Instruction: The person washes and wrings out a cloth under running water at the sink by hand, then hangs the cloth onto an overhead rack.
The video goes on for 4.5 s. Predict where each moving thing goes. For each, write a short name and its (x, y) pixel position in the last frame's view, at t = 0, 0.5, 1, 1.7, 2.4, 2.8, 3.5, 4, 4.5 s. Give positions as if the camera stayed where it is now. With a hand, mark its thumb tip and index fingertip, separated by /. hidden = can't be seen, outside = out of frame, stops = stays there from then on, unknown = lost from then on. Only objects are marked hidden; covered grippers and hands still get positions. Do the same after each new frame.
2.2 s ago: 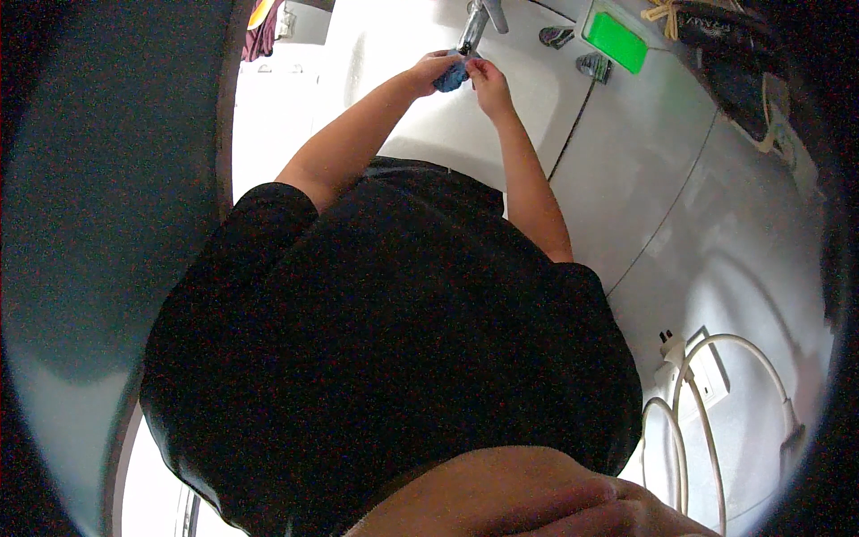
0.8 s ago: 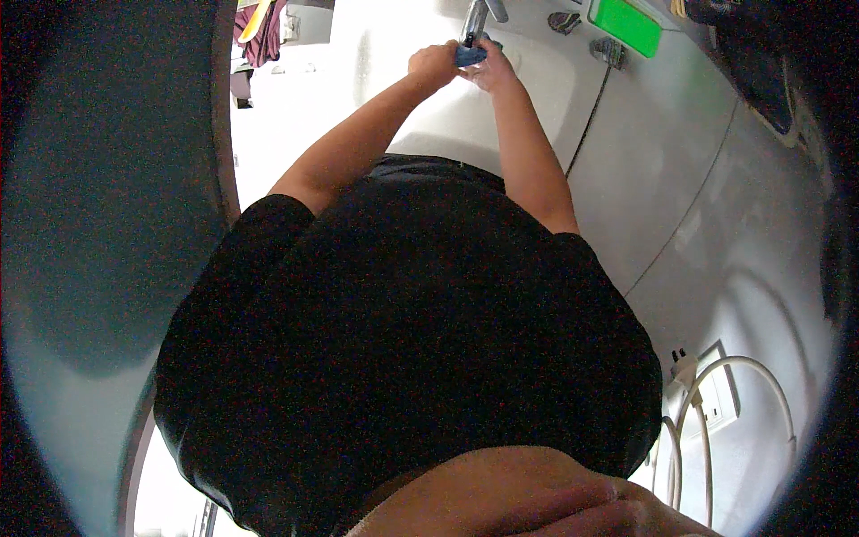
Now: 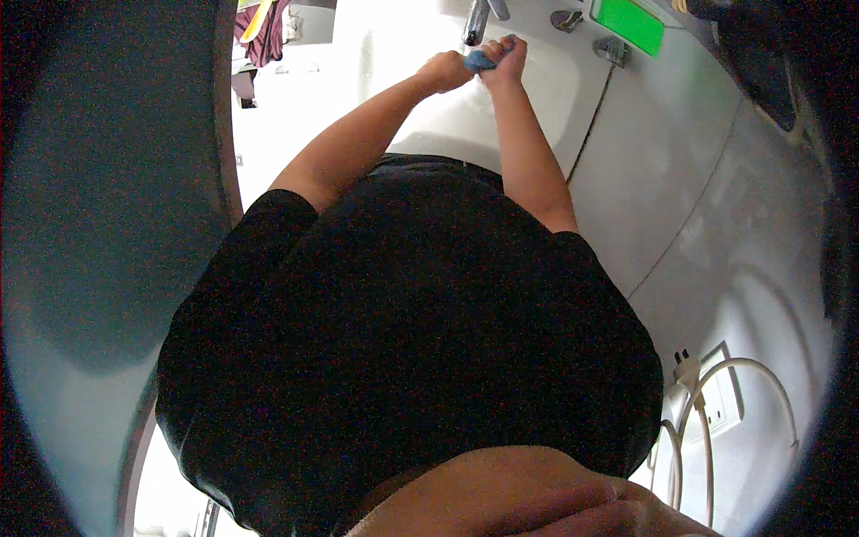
blue cloth: (479, 60) (506, 59) (508, 58) (473, 67) (448, 76) (467, 65) (457, 65) (458, 75) (460, 77)
left hand: (472, 73)/(461, 71) (474, 61)/(464, 40) (476, 52)/(464, 49) (466, 47)/(469, 66) (458, 48)/(455, 58) (481, 69)/(469, 65) (463, 53)/(462, 63) (462, 52)/(463, 63) (464, 49)/(459, 51)
right hand: (514, 38)/(507, 49) (555, 55)/(541, 47) (543, 57)/(540, 59) (485, 47)/(476, 46) (473, 36)/(473, 33) (496, 41)/(492, 40) (479, 33)/(479, 32) (476, 44)/(478, 42) (469, 60)/(461, 66)

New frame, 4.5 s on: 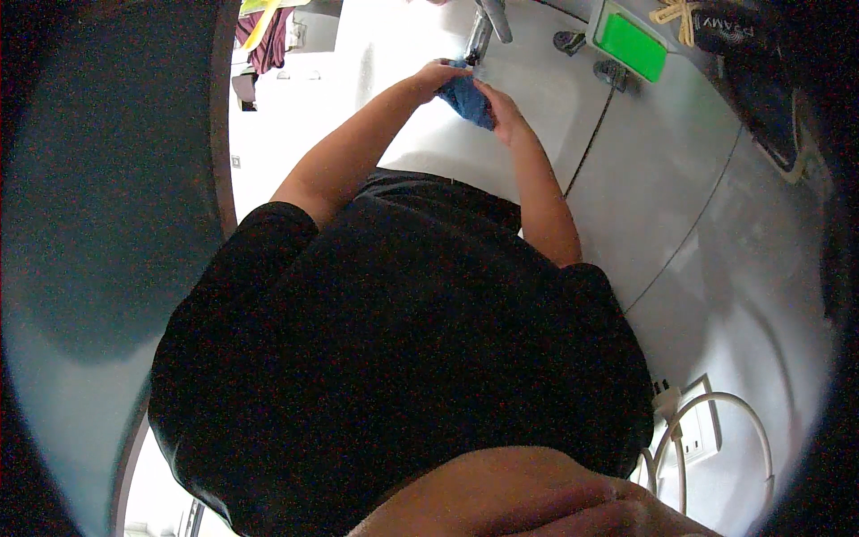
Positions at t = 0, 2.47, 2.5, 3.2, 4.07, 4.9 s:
blue cloth: (466, 98) (462, 93) (461, 94) (479, 86) (464, 88) (469, 88)
left hand: (472, 70)/(467, 71) (465, 68)/(462, 76) (463, 63)/(459, 71) (442, 78)/(437, 67) (459, 80)/(453, 76) (431, 94)/(426, 102)
right hand: (476, 82)/(467, 87) (483, 73)/(478, 76) (483, 78)/(475, 82) (520, 96)/(523, 86) (459, 92)/(467, 77) (514, 72)/(505, 70)

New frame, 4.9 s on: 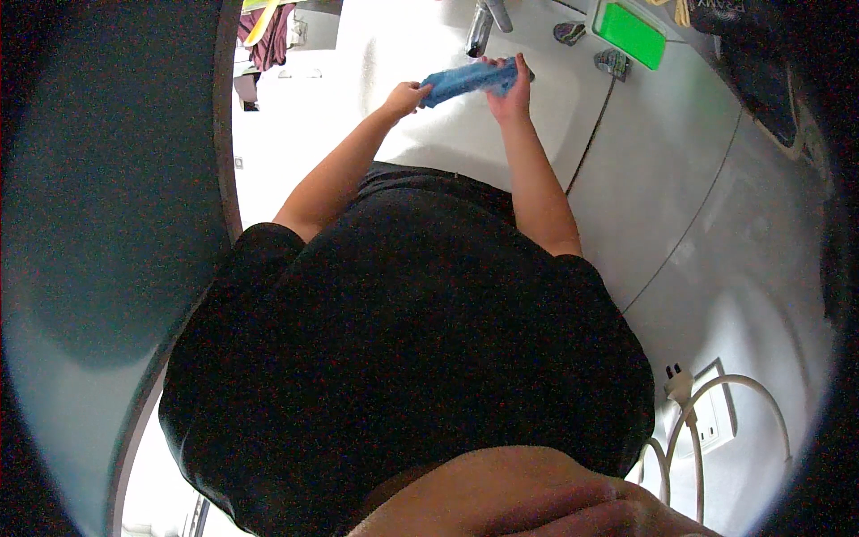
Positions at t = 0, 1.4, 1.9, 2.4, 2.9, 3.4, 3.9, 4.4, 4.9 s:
left hand: (433, 86)/(427, 95) (492, 65)/(486, 66) (479, 50)/(466, 45) (487, 60)/(488, 67) (475, 55)/(462, 48) (497, 55)/(502, 69) (474, 57)/(463, 49) (487, 48)/(495, 46) (488, 45)/(479, 40)
right hand: (515, 62)/(505, 61) (464, 76)/(459, 78) (452, 77)/(472, 69) (460, 70)/(453, 80) (451, 75)/(467, 77) (472, 79)/(462, 86) (450, 75)/(469, 71) (467, 74)/(459, 72) (462, 71)/(482, 66)

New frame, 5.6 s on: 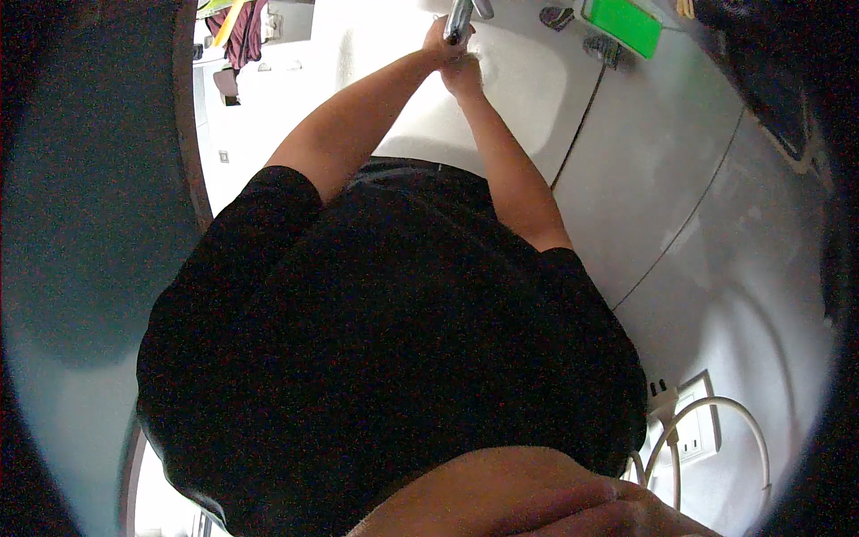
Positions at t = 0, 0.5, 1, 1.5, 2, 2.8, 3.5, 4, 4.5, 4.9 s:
blue cloth: hidden (453, 73) (455, 73) (456, 73) hidden hidden (447, 79) (453, 57) (462, 64) (457, 52)
left hand: (475, 41)/(472, 36) (471, 37)/(481, 43) (471, 33)/(457, 32) (469, 41)/(478, 42) (467, 32)/(460, 28) (463, 39)/(466, 30) (472, 47)/(463, 51) (469, 38)/(448, 32) (447, 59)/(447, 53) (437, 38)/(435, 39)
right hand: (435, 60)/(445, 61) (450, 60)/(440, 60) (436, 59)/(457, 54) (450, 58)/(439, 61) (435, 56)/(454, 54) (427, 62)/(442, 61) (430, 62)/(428, 71) (427, 61)/(442, 51) (474, 55)/(457, 58) (483, 51)/(459, 56)

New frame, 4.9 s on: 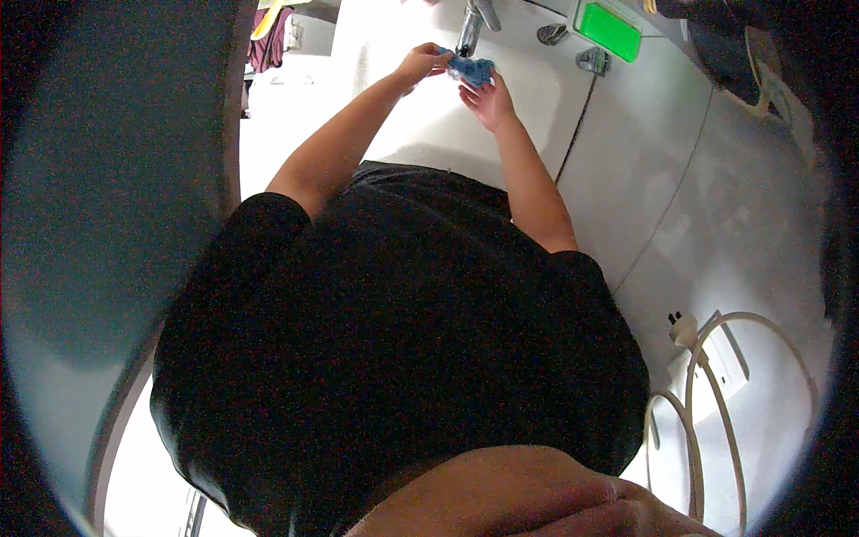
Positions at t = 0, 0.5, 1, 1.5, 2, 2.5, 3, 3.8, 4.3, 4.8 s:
blue cloth: (470, 68) (453, 61) (451, 64) (453, 65) (456, 64) (455, 74) (465, 70) (440, 73) (389, 92) (439, 87)
left hand: (453, 54)/(451, 55) (452, 47)/(448, 48) (450, 69)/(442, 55) (444, 64)/(435, 54) (445, 65)/(442, 55) (434, 62)/(438, 53) (455, 67)/(453, 58) (444, 58)/(443, 72) (381, 65)/(386, 80) (400, 40)/(406, 67)
right hand: (493, 69)/(470, 73) (451, 69)/(465, 54) (458, 67)/(464, 66) (467, 70)/(472, 68) (474, 67)/(482, 59) (462, 86)/(470, 76) (482, 58)/(477, 60) (438, 52)/(425, 56) (408, 77)/(410, 75) (525, 71)/(528, 77)

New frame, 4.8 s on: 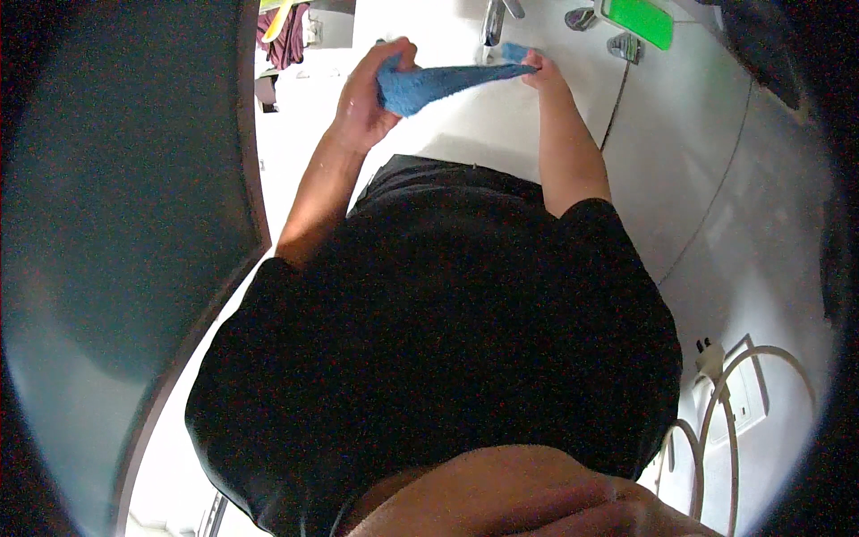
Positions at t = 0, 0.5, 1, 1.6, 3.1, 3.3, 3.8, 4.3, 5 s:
blue cloth: (443, 82) (443, 78) (450, 62) (489, 73) (472, 75) (476, 81) (469, 83) (486, 62) (489, 53)
left hand: (391, 43)/(401, 69) (383, 40)/(392, 50) (414, 30)/(416, 28) (481, 91)/(480, 65) (441, 40)/(442, 51) (450, 46)/(451, 56) (454, 67)/(455, 72) (491, 90)/(486, 57) (478, 70)/(483, 66)
right hand: (528, 54)/(531, 59) (505, 65)/(499, 76) (479, 128)/(494, 117) (494, 54)/(497, 64) (492, 96)/(505, 90) (485, 65)/(459, 74) (474, 66)/(484, 80) (478, 69)/(494, 64) (506, 51)/(512, 50)

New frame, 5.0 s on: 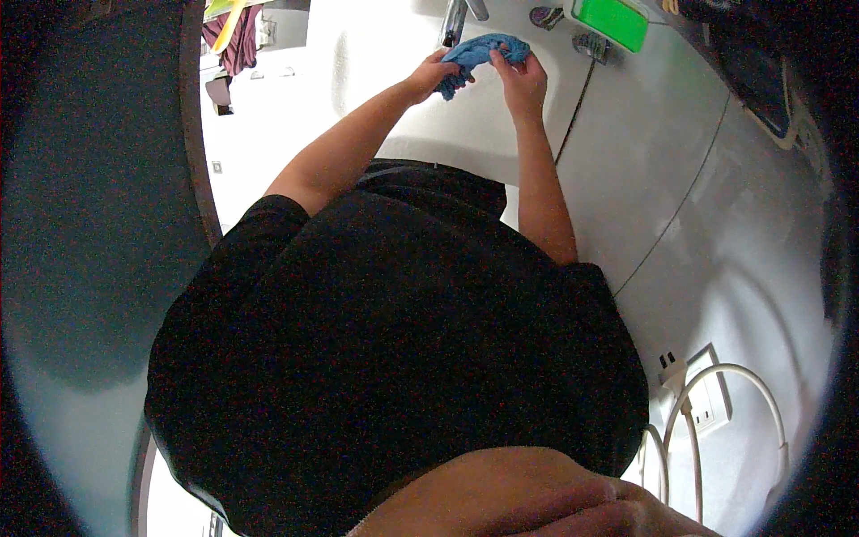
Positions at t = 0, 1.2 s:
blue cloth: (476, 51) (455, 83)
left hand: (462, 67)/(467, 62) (439, 70)/(465, 58)
right hand: (495, 52)/(502, 51) (433, 76)/(439, 79)

